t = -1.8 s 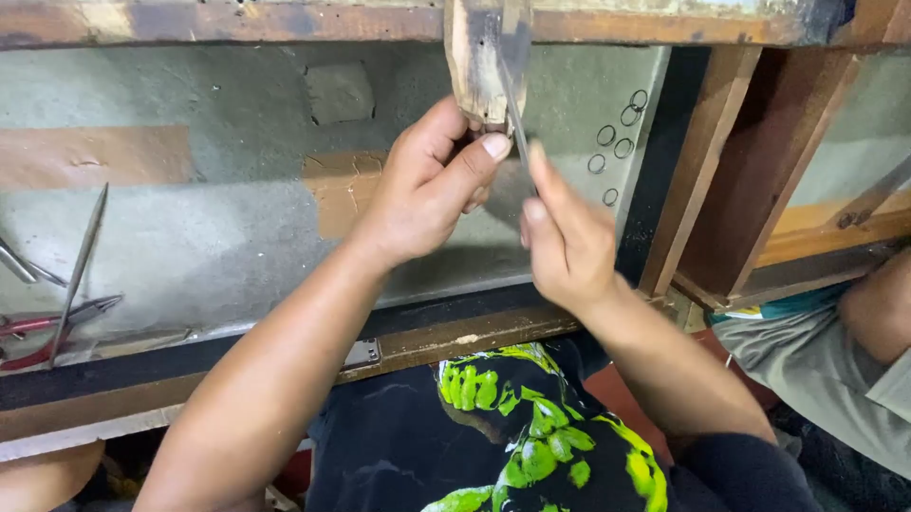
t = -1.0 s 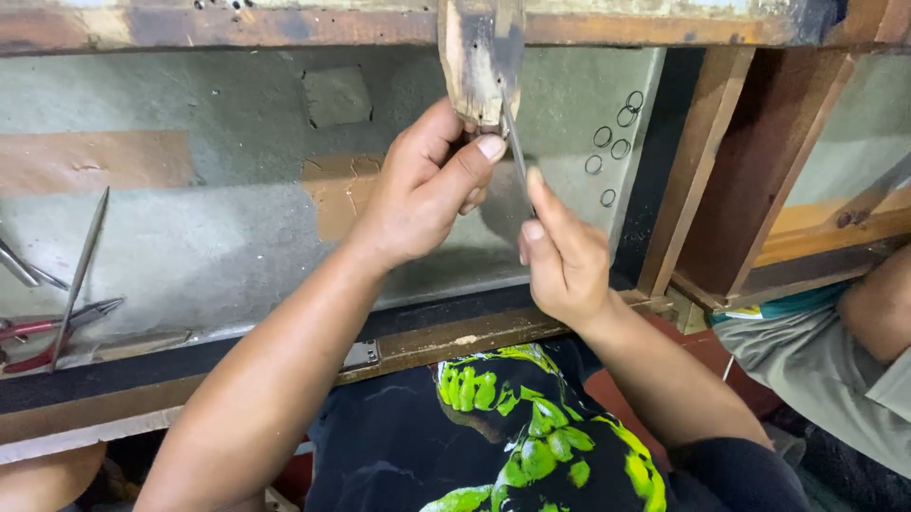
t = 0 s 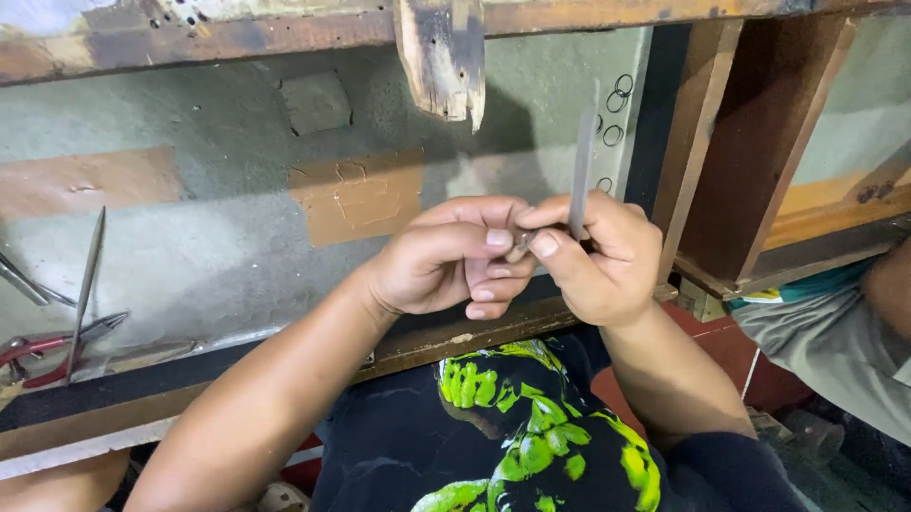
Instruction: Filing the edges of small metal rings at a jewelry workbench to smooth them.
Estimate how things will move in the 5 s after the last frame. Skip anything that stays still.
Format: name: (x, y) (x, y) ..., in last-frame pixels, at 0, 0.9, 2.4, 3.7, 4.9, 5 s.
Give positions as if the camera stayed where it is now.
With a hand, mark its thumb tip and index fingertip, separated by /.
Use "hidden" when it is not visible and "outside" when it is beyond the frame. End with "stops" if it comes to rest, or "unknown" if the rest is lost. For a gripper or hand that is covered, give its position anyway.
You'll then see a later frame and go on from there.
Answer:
flat metal hand file: (582, 168) (568, 110) (479, 78) (524, 171) (480, 83) (484, 85)
small dark metal ring: (522, 239) (494, 167) (488, 132) stops
left hand: (508, 241)/(527, 249) (479, 170)/(496, 180) (463, 123)/(466, 157) (464, 128)/(466, 158) (467, 132)/(462, 150) (470, 131)/(462, 152)
right hand: (539, 232)/(526, 215) (574, 207)/(539, 164) (517, 154)/(510, 149) (542, 228)/(534, 224) (513, 162)/(508, 162) (515, 163)/(510, 164)

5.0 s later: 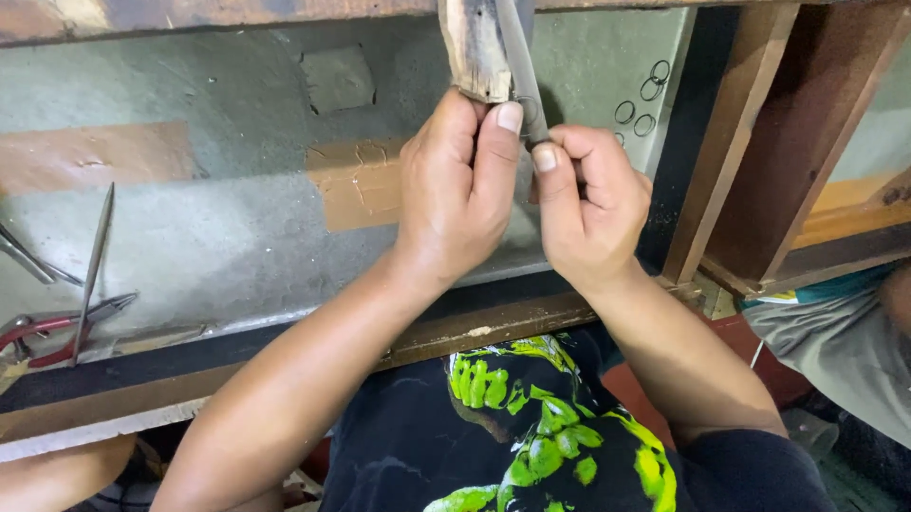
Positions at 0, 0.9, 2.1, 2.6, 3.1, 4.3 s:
flat metal hand file: (520, 64) (524, 95) (553, 78) (535, 69) (516, 60) (520, 68)
left hand: (506, 114)/(494, 136) (507, 118)/(493, 139) (502, 117)/(526, 153) (499, 107)/(513, 141) stops
right hand: (548, 150)/(542, 150) (557, 177)/(551, 176) (582, 170)/(564, 167) (579, 149)/(567, 145) (562, 140)/(549, 140) (559, 148)/(550, 149)

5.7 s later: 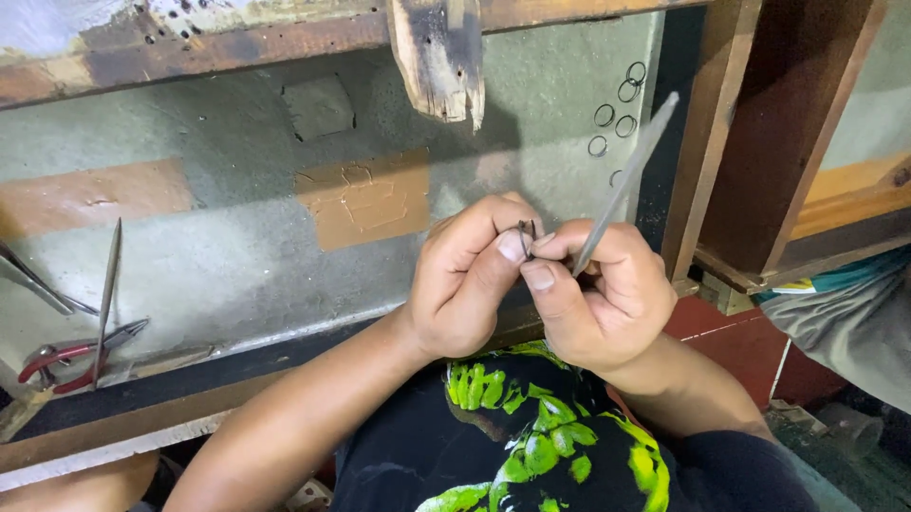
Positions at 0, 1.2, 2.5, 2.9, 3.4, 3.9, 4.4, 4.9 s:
flat metal hand file: (626, 181) (616, 247) (592, 182) (528, 157) (534, 167) (527, 145) (513, 103) (549, 134)
small dark metal ring: (528, 239) (525, 276) (504, 215) (476, 141) (475, 130) stops
left hand: (516, 234)/(535, 257) (509, 266)/(526, 250) (496, 206)/(526, 215) (472, 139)/(500, 158) (473, 125)/(494, 154) stops
right hand: (543, 262)/(557, 248) (539, 283)/(540, 263) (563, 263)/(544, 233) (554, 241)/(556, 196) (565, 236)/(556, 196) (558, 217)/(552, 172) (546, 187)/(543, 137) (579, 209)/(572, 169)

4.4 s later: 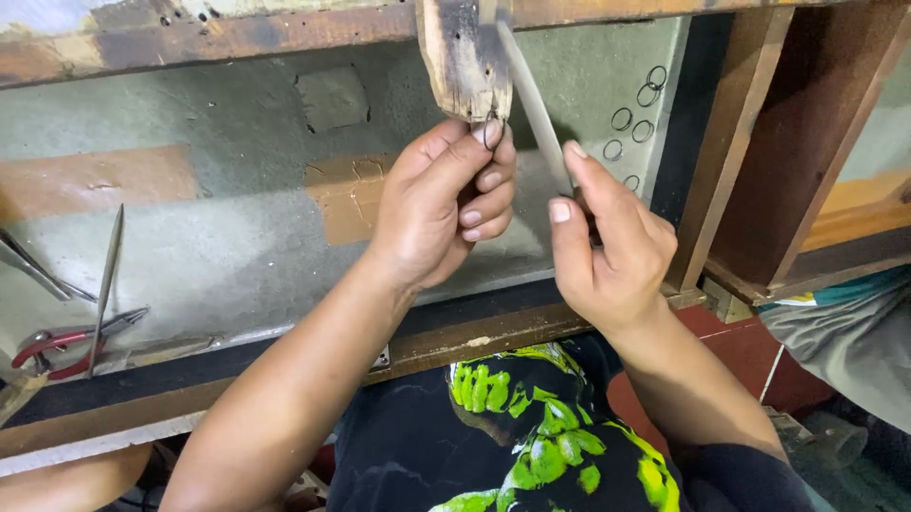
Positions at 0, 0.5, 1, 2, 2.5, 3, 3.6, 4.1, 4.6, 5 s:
flat metal hand file: (534, 107) (567, 140) (531, 144) (521, 128) (518, 116) (495, 73) (496, 76) (496, 75) (495, 72) (506, 92)
left hand: (491, 126)/(507, 155) (492, 126)/(507, 153) (489, 134)/(504, 153) (492, 134)/(496, 159) stops
right hand: (563, 194)/(563, 144) (593, 218)/(588, 177) (574, 220)/(562, 181) (555, 207)/(544, 171) (553, 196)/(543, 159) (541, 181)/(531, 140) (539, 170)/(537, 136) (539, 169)/(535, 138) (538, 164)/(535, 131) (542, 187)/(543, 150)

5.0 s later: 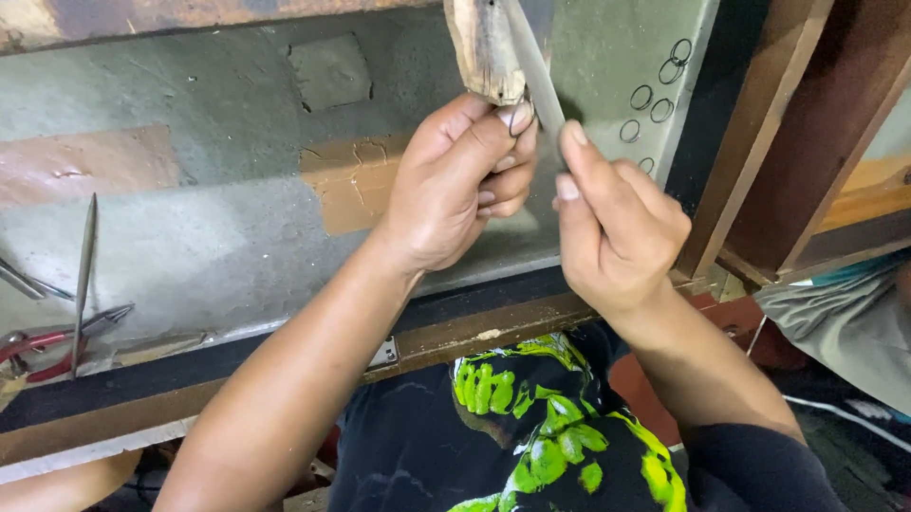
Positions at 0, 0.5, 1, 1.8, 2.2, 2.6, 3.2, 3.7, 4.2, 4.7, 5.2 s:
flat metal hand file: (535, 68) (530, 59) (525, 38) (555, 128) (526, 36) (533, 77) (539, 35) (533, 20) (534, 18) (668, 91) (704, 193)
small dark metal ring: (520, 119) (521, 117) (521, 114) (517, 110) (518, 111) (517, 111) (517, 114) (518, 116) (513, 115) (570, 196) (590, 287)
left hand: (519, 118)/(524, 153) (524, 117)/(525, 155) (523, 117)/(526, 153) (527, 112)/(505, 156) (522, 117)/(521, 153) (526, 115)/(507, 159) (524, 115)/(514, 156) (523, 117)/(519, 155) (517, 118)/(514, 161) (570, 199)/(571, 221) (596, 283)/(613, 266)
right hand: (569, 175)/(575, 136) (567, 164)/(572, 127) (560, 135)/(565, 96) (582, 208)/(587, 175) (563, 133)/(565, 102) (571, 183)/(576, 146) (573, 148)/(584, 101) (566, 127)/(575, 79) (568, 122)/(578, 76) (605, 210)/(595, 183) (599, 286)/(611, 263)

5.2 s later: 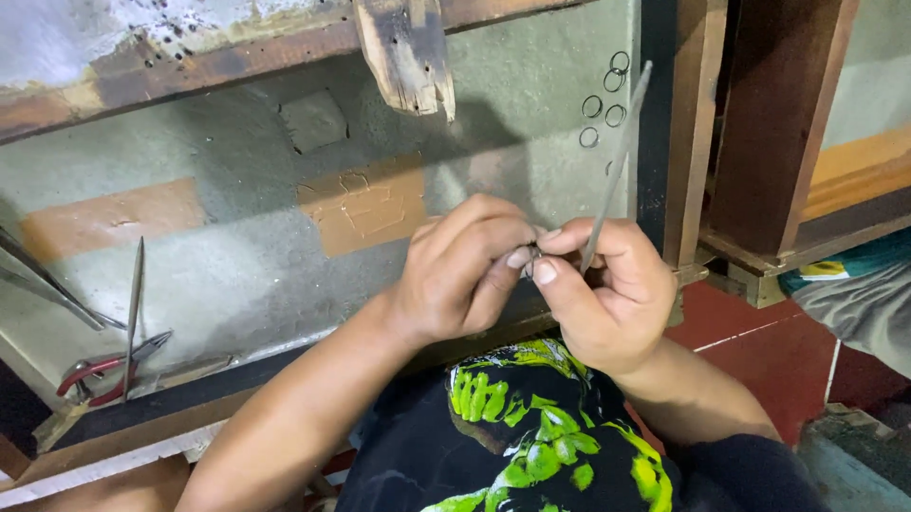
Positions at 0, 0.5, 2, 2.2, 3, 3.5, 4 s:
flat metal hand file: (618, 164) (622, 217) (574, 187) (681, 109) (750, 135) (748, 135) (731, 136)
small dark metal ring: (531, 260) (531, 282) hidden hidden (604, 121) hidden hidden
left hand: (524, 250)/(540, 235) (513, 282)/(529, 260) (486, 237)/(483, 197) (468, 191)/(468, 165) (530, 187)/(524, 169) (595, 102)/(592, 89) (625, 116)/(612, 109)
right hand: (544, 261)/(553, 239) (543, 300)/(552, 285) (579, 255)/(579, 249) (645, 196)/(648, 173) (674, 203)/(673, 181) (679, 202)/(675, 182) (671, 203)/(668, 183)

